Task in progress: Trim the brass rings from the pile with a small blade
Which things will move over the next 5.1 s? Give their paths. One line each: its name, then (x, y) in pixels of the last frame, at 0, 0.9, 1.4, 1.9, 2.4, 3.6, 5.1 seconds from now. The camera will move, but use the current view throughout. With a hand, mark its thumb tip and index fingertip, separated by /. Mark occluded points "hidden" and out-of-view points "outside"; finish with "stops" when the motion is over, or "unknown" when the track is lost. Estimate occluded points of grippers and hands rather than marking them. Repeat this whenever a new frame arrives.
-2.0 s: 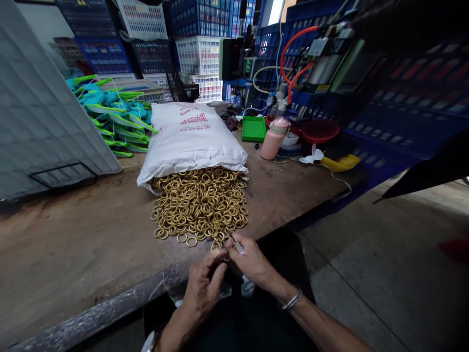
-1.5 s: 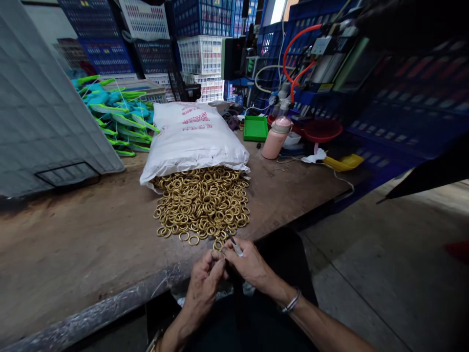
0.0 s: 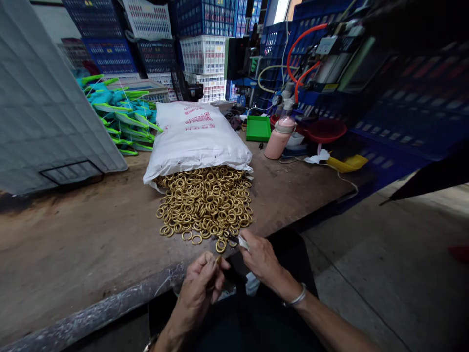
small blade with white-wrapped handle: (239, 242) (226, 259) (231, 248) (232, 249) (234, 248) (225, 260) (227, 267)
brass ring: (218, 259) hidden hidden hidden hidden hidden (217, 273)
left hand: (216, 257)/(224, 269) (220, 256)/(221, 261) (220, 257)/(226, 269) (218, 255)/(220, 269) (218, 254)/(221, 269) (218, 259)/(217, 271) (219, 278)/(219, 296)
right hand: (245, 245)/(239, 243) (231, 259)/(224, 255) (221, 248)/(227, 264) (222, 249)/(226, 261) (222, 246)/(227, 260) (236, 266)/(227, 259) (236, 271)/(231, 272)

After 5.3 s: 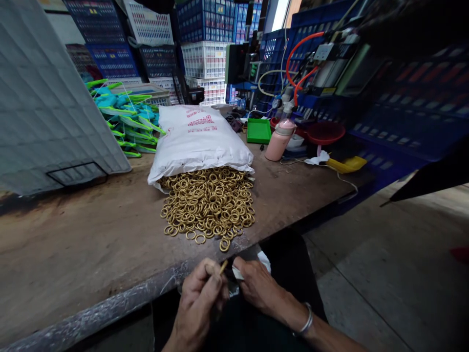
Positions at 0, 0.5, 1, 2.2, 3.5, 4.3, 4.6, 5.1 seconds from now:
small blade with white-wrapped handle: (236, 272) (228, 246) (225, 237) stops
brass ring: (223, 267) (197, 275) (199, 272) hidden hidden hidden hidden hidden
brass ring: (224, 245) (223, 247) (200, 264) (213, 243) (212, 244) (212, 246) (212, 245) (210, 240)
left hand: (218, 273)/(220, 287) (201, 254)/(204, 247) (203, 250)/(204, 258) (209, 239)/(211, 247) (212, 242)/(210, 249) (212, 243)/(211, 250) (212, 242)/(210, 248) (205, 240)/(205, 241)
right hand: (247, 279)/(237, 274) (234, 250)/(230, 243) (230, 240)/(228, 237) (218, 235)/(217, 241) (217, 236)/(221, 245) (216, 232)/(220, 242) (217, 232)/(219, 242) (215, 233)/(218, 245)

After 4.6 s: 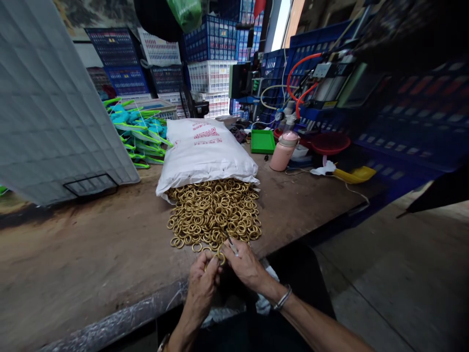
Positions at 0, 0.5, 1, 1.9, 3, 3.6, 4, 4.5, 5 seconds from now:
small blade with white-wrapped handle: (232, 245) (235, 247) (232, 247) (229, 249) (233, 251) (228, 256) stops
brass ring: (220, 258) (218, 254) (218, 253) (218, 252) (215, 256) (211, 266) (215, 270) stops
left hand: (219, 254)/(217, 261) (213, 253)/(212, 253) (218, 257)/(219, 257) (218, 253)/(217, 261) (213, 259)/(214, 269) (207, 256)/(208, 265) (211, 260)/(210, 263) (215, 261)/(215, 264) (213, 259)/(215, 267)
right hand: (224, 245)/(227, 254) (222, 245)/(226, 259) (219, 246)/(222, 255) (228, 252)/(227, 258) (226, 248)/(227, 257) (216, 255)/(218, 263) (215, 253)/(217, 262) stops

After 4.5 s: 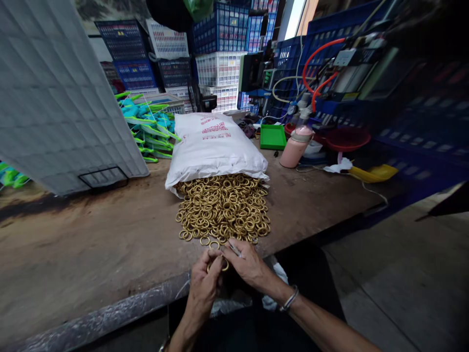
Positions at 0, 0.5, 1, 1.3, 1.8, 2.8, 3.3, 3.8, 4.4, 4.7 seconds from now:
small blade with white-wrapped handle: (235, 249) (235, 248) (229, 256) (231, 251) (238, 238) (245, 226) (229, 239) (234, 236) (228, 247) (240, 235)
brass ring: hidden hidden hidden hidden (213, 293) (217, 271) hidden hidden hidden hidden
brass ring: hidden hidden hidden hidden (214, 288) (218, 265) hidden hidden hidden hidden
brass ring: (224, 264) (224, 265) (221, 263) (223, 261) (214, 280) hidden hidden hidden hidden hidden
brass ring: hidden hidden hidden hidden hidden (229, 245) (220, 246) (223, 246) (223, 254) (237, 266)
left hand: (224, 255)/(224, 258) (222, 253)/(223, 261) (222, 252)/(220, 257) (227, 262)/(226, 266) (220, 259)/(222, 268) (223, 241)/(223, 242) (225, 244)/(226, 249) (223, 244)/(224, 252) (225, 246)/(224, 255) (237, 271)/(236, 285)
right hand: (222, 246)/(230, 258) (224, 244)/(227, 256) (236, 261)/(229, 263) (244, 260)/(235, 255) (243, 241)/(236, 234) (230, 231)/(231, 238) (224, 239)/(226, 241) (224, 235)/(228, 246) (238, 255)/(231, 253) (249, 241)/(242, 239)

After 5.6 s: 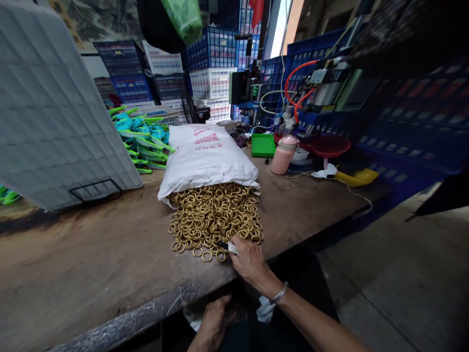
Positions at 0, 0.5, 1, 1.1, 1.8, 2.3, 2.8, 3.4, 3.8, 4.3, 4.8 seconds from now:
small blade with white-wrapped handle: (229, 246) (233, 254) (231, 249) (230, 250) (226, 258) (223, 257) (219, 269) (258, 241) (252, 259) (238, 249) (240, 254)
brass ring: (221, 257) (220, 257) (219, 259) (219, 259) (216, 261) (212, 264) (209, 273) (204, 270) (201, 274) (213, 288) hidden
right hand: (235, 250)/(232, 248) (235, 257)/(228, 253) (221, 248)/(226, 259) (220, 249)/(226, 259) (227, 261)/(223, 263) (236, 265)/(228, 259) (231, 277)/(221, 272) (257, 248)/(253, 249) (248, 259)/(247, 254) (245, 252)/(239, 248) (230, 251)/(232, 257)

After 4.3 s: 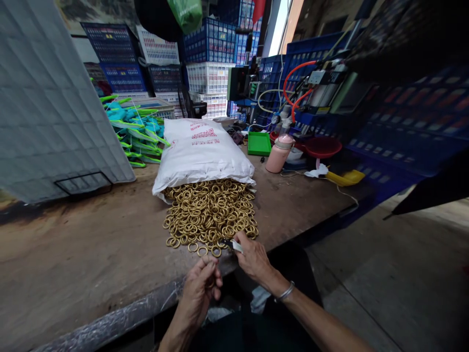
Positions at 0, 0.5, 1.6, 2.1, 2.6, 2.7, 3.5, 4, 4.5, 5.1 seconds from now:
small blade with white-wrapped handle: (234, 244) (237, 249) (229, 247) (228, 252) (230, 247) (229, 252) (229, 246) (214, 241) (216, 236) (225, 222)
brass ring: (210, 283) hidden hidden hidden hidden hidden hidden (193, 291) (197, 281) hidden
brass ring: hidden (223, 256) (218, 253) (215, 258) (215, 257) (214, 256) (220, 265) (197, 283) (199, 275) hidden
left hand: (215, 260)/(216, 261) (223, 253)/(222, 262) (221, 256)/(223, 269) (216, 255)/(218, 270) (212, 256)/(218, 264) (211, 254)/(216, 262) (220, 267)/(223, 278) (205, 265)/(210, 266) (204, 254)/(207, 261) (212, 233)/(213, 238)
right hand: (240, 248)/(235, 244) (227, 246)/(228, 252) (220, 249)/(222, 261) (218, 250)/(223, 261) (220, 246)/(222, 258) (222, 250)/(222, 259) (238, 255)/(231, 250) (223, 246)/(214, 234) (221, 238)/(216, 236) (215, 223)/(217, 231)

